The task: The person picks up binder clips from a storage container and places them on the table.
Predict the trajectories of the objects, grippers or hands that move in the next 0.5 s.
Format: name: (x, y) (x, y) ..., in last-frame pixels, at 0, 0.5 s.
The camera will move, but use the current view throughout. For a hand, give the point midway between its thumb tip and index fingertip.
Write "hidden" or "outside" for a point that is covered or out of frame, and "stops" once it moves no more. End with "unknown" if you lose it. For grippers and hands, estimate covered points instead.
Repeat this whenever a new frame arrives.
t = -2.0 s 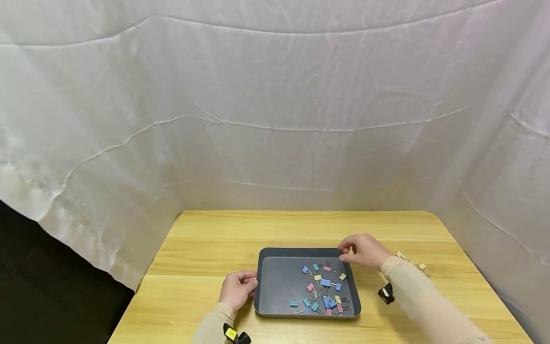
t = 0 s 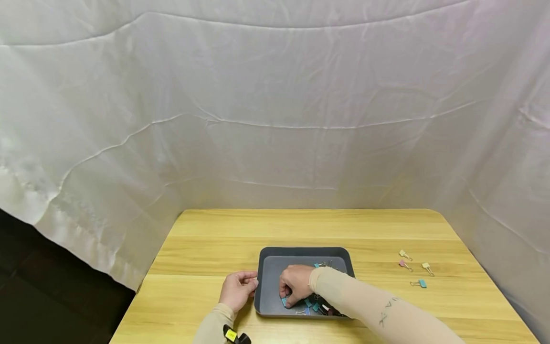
teal binder clip: (284, 301) (289, 285)
right hand: (287, 302) (292, 288)

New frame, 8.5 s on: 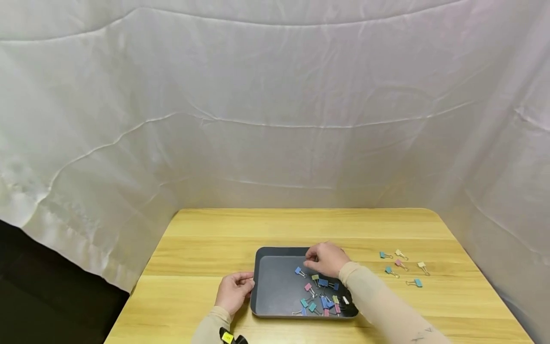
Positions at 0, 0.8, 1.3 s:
right hand: (307, 263) (303, 274) (305, 271)

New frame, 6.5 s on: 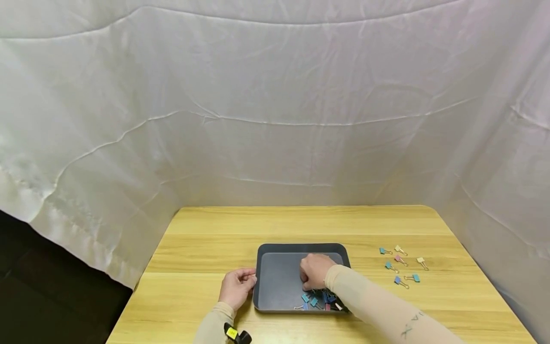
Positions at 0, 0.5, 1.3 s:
pink binder clip: (307, 284) (306, 285) (310, 267)
right hand: (308, 286) (309, 285) (315, 269)

